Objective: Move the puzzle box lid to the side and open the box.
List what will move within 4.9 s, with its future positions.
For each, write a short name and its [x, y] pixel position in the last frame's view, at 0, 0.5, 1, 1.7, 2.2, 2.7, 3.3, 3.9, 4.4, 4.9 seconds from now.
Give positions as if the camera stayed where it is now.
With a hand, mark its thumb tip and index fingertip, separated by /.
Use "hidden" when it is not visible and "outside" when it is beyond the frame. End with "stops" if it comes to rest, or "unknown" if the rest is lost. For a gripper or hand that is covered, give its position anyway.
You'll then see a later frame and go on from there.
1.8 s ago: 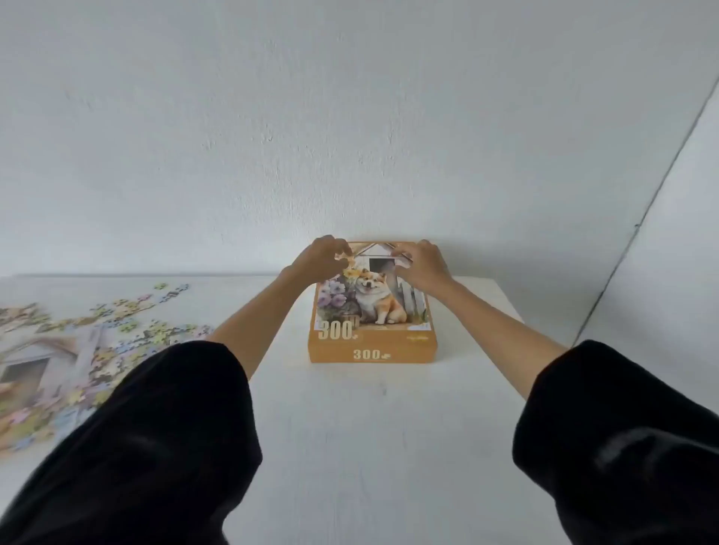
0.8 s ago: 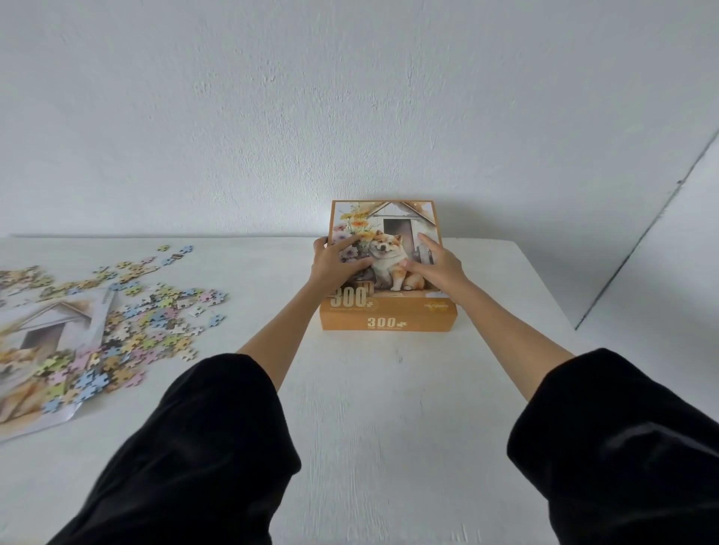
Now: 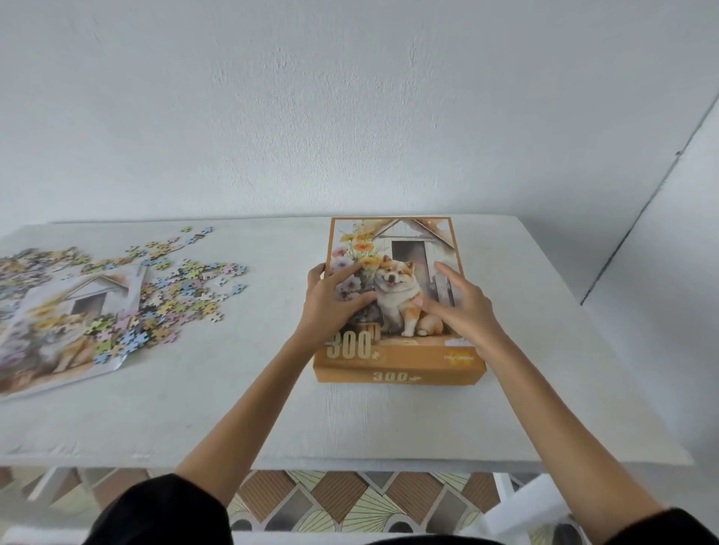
orange puzzle box lid with dog picture: [397, 297] [400, 268] [498, 208] [496, 252] [493, 249] [500, 245] stops
white puzzle box bottom: hidden hidden [391, 294] [391, 294] [391, 294] [391, 294] [374, 289] [376, 243] [379, 256] [379, 255]
left hand: [373, 292]/[357, 259] [363, 243]/[355, 223] [469, 182]/[454, 166] [483, 240]/[466, 232] [475, 232]/[457, 218] [376, 266]/[362, 246] [341, 287]/[338, 270] [345, 240]/[349, 227] [343, 255]/[345, 237] [344, 242]/[345, 227]
right hand: [413, 297]/[433, 259] [429, 254]/[439, 225] [529, 191]/[531, 171] [524, 239]/[523, 223] [521, 229]/[522, 214] [437, 275]/[434, 251] [415, 303]/[415, 282] [405, 250]/[410, 236] [419, 247]/[421, 235] [421, 247]/[422, 233]

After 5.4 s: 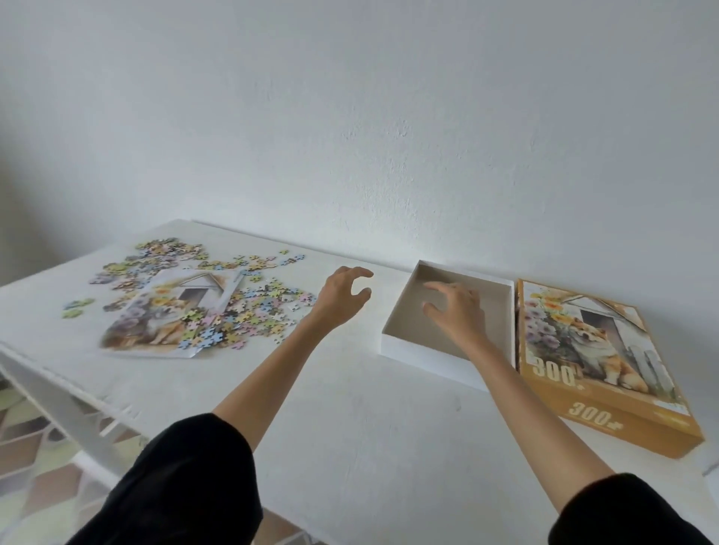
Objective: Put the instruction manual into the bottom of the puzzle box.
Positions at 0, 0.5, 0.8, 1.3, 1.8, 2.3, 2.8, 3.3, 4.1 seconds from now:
paper reference sheet with dog picture: [171, 311] [171, 311] [171, 311] [177, 321] [168, 295] [161, 261] [199, 200] [365, 194] [449, 313]
left hand: [366, 289]/[370, 274] [229, 284]/[231, 268] [167, 269]/[170, 256] [157, 294]/[160, 281] [141, 269]/[145, 249] [133, 255]/[141, 232] [189, 203]/[179, 173] [351, 188]/[350, 161] [432, 296]/[432, 280]
right hand: [426, 302]/[426, 282] [269, 289]/[269, 270] [201, 285]/[204, 266] [182, 298]/[209, 274] [191, 278]/[210, 257] [204, 253]/[191, 229] [248, 208]/[236, 177] [414, 209]/[409, 170] [471, 320]/[477, 289]

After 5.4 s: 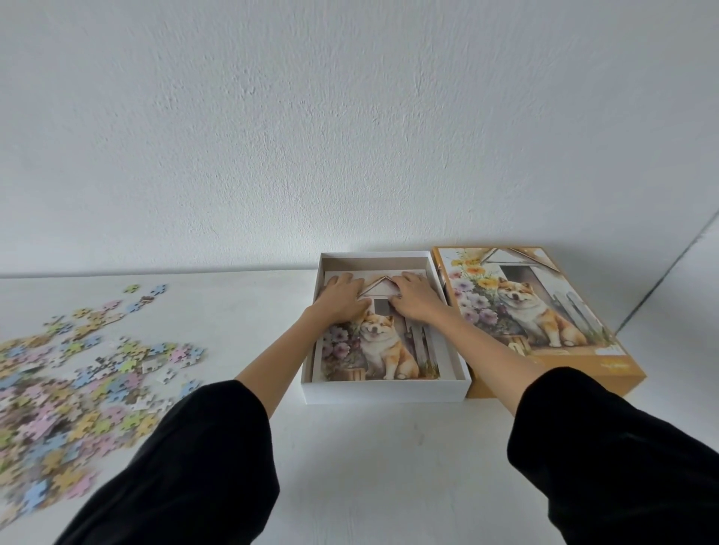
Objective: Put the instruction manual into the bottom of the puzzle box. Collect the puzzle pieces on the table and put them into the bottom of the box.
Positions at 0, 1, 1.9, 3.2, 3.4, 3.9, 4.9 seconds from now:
paper reference sheet with dog picture: [377, 329] [383, 318] [415, 303] stops
pile of colorful puzzle pieces: [79, 399] [79, 399] [79, 399] [79, 399] [79, 399] [79, 399] [93, 396]
left hand: [368, 298]/[360, 281] [361, 322]/[363, 297] [50, 353]/[65, 330] [55, 366]/[73, 339] [47, 363]/[68, 341] [12, 357]/[34, 332] [14, 356]/[34, 333]
right hand: [391, 296]/[393, 279] [398, 323]/[394, 301] [109, 350]/[125, 321] [117, 381]/[141, 350] [111, 362]/[127, 337] [99, 354]/[111, 335] [81, 341]/[89, 326]

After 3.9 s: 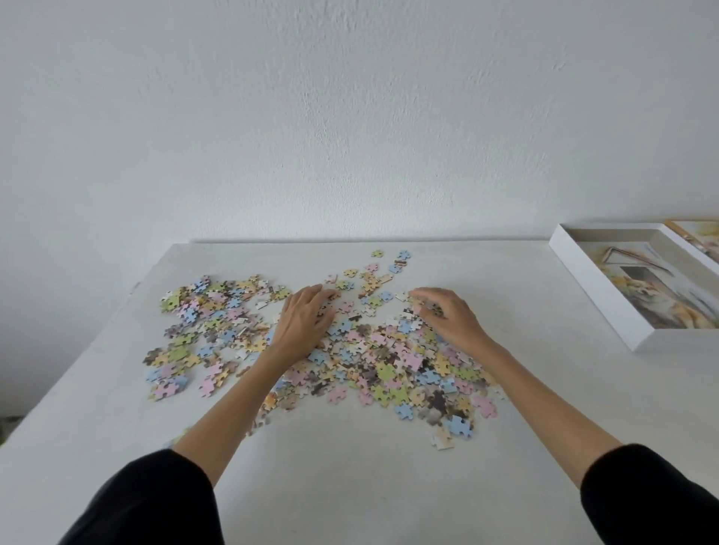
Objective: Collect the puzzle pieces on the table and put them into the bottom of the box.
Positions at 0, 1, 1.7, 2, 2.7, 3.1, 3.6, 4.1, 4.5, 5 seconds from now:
left hand: [332, 307]/[333, 287] [331, 306]/[331, 288] [169, 324]/[164, 315] [226, 324]/[208, 303] [212, 285]/[203, 269] [213, 277]/[217, 263] [264, 274]/[274, 265] [264, 276]/[272, 270] [244, 302]/[249, 292] [314, 303]/[320, 287]
right hand: [415, 306]/[409, 291] [376, 296]/[364, 285] [360, 307]/[357, 288] [361, 308]/[356, 289] [365, 306]/[357, 290] [364, 295]/[355, 288] [324, 289]/[319, 275] [338, 292]/[335, 276] [341, 309]/[337, 293] [423, 351]/[442, 324]

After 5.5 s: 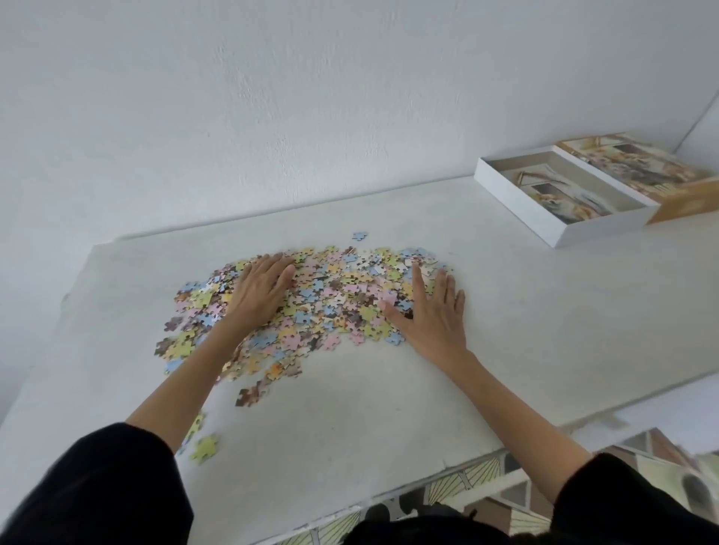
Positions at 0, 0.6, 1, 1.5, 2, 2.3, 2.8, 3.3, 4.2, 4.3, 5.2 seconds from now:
left hand: [289, 268]/[290, 256] [291, 271]/[290, 255] [271, 261]/[275, 256] [174, 370]/[158, 354] [246, 314]/[221, 296] [302, 332]/[282, 293] [329, 329]/[309, 284] [226, 298]/[204, 279] [308, 291]/[286, 256] [310, 292]/[290, 256] [302, 282]/[297, 280]
right hand: [384, 303]/[419, 260] [349, 275]/[362, 245] [313, 285]/[312, 264] [313, 285]/[309, 263] [313, 283]/[308, 262] [341, 299]/[336, 265] [347, 332]/[350, 270] [373, 262]/[382, 238] [336, 288]/[329, 251] [334, 292]/[329, 256] [327, 258]/[325, 248]

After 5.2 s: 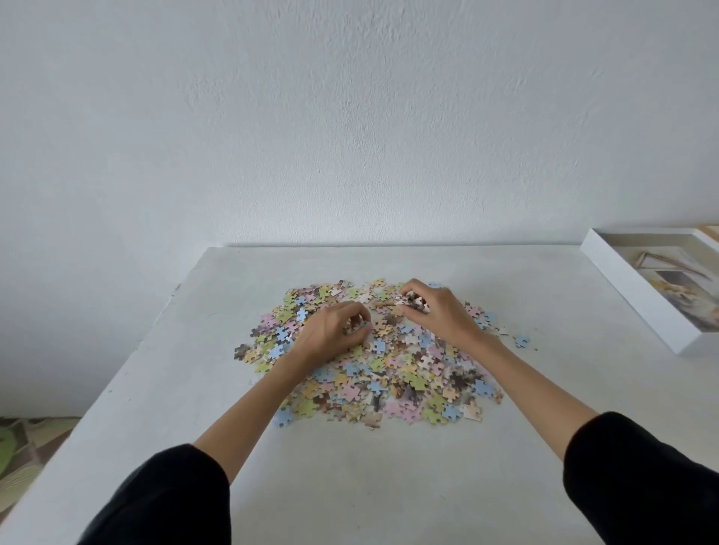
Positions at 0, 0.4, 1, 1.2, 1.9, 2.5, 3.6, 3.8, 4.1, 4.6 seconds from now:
handful of puzzle pieces: [355, 324] [373, 306] [494, 283] [576, 279] [694, 274] [703, 292] hidden hidden hidden hidden
handful of puzzle pieces: [412, 300] [432, 278] [556, 231] [625, 221] [672, 233] [651, 262] stops
left hand: [371, 324]/[366, 320] [391, 308]/[388, 305] [515, 285]/[509, 284] [594, 283]/[589, 282] [716, 274]/[704, 276] [715, 272]/[704, 277] [328, 318]/[316, 302] [297, 320]/[286, 301] [325, 317]/[317, 295] [327, 309]/[314, 282]
right hand: [400, 306]/[400, 295] [414, 285]/[415, 274] [543, 233]/[545, 230] [613, 223]/[616, 220] [669, 232]/[670, 230] [675, 231]/[665, 237] [402, 312]/[400, 286] [416, 316]/[416, 289] [396, 320]/[394, 295] [442, 312]/[443, 292]

